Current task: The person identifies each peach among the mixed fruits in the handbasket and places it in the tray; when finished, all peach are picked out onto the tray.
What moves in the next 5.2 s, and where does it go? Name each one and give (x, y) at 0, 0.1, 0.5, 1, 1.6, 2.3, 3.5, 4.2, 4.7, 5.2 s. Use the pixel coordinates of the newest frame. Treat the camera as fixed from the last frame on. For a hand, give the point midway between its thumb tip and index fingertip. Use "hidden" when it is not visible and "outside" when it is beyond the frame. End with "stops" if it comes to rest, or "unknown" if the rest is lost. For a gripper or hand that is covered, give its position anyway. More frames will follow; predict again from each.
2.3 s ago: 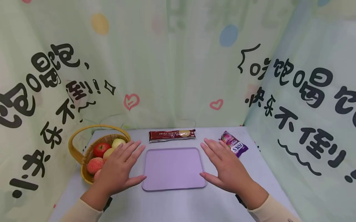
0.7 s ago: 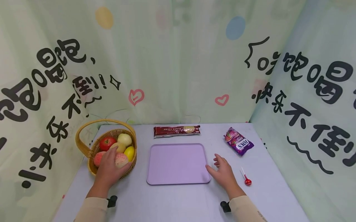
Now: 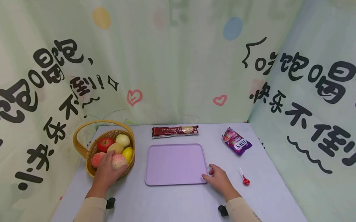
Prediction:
pale cream-pink peach: (118, 162) (119, 162) (119, 162) (119, 162) (120, 159) (132, 155) (155, 152) (159, 154) stops
left hand: (128, 156) (128, 157) (129, 159) (129, 159) (130, 157) (141, 152) (165, 150) (168, 152) (167, 150) (166, 149)

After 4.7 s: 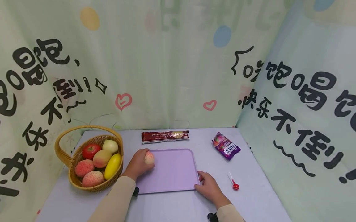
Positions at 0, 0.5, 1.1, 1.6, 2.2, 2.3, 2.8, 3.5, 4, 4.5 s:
left hand: (157, 156) (157, 154) (158, 155) (154, 161) (136, 162) (131, 162) (114, 164) (108, 170) stops

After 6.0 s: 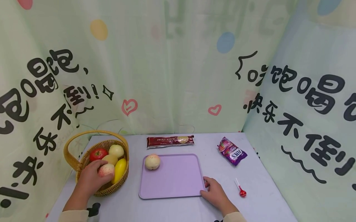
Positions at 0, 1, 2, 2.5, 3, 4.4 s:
pink speckled peach: (106, 171) (130, 166) (160, 162) (169, 162) (173, 164) (176, 165)
left hand: (118, 167) (141, 163) (170, 160) (178, 160) (181, 161) (183, 162)

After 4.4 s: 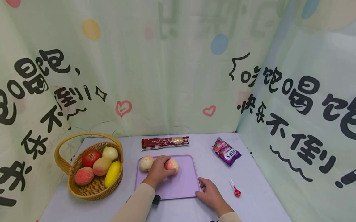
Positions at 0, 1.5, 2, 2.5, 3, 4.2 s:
left hand: (179, 163) (163, 164) (149, 160) (132, 156) (119, 154) (112, 161)

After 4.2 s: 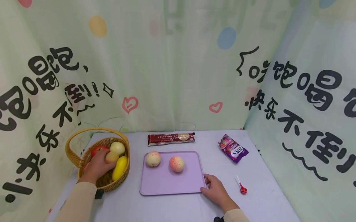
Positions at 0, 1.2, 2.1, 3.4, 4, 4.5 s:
yellow-orange peach: (111, 158) (110, 158) (106, 156) (120, 151) (134, 156) (145, 168)
left hand: (120, 155) (118, 158) (113, 154) (127, 151) (142, 156) (153, 167)

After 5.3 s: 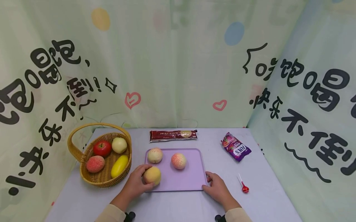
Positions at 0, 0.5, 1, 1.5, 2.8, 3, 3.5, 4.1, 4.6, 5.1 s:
yellow-orange peach: (152, 176) (153, 178) (157, 179) (165, 170) stops
left hand: (159, 173) (159, 175) (159, 174) (150, 164) (118, 150) (116, 150) (112, 154) (109, 160) stops

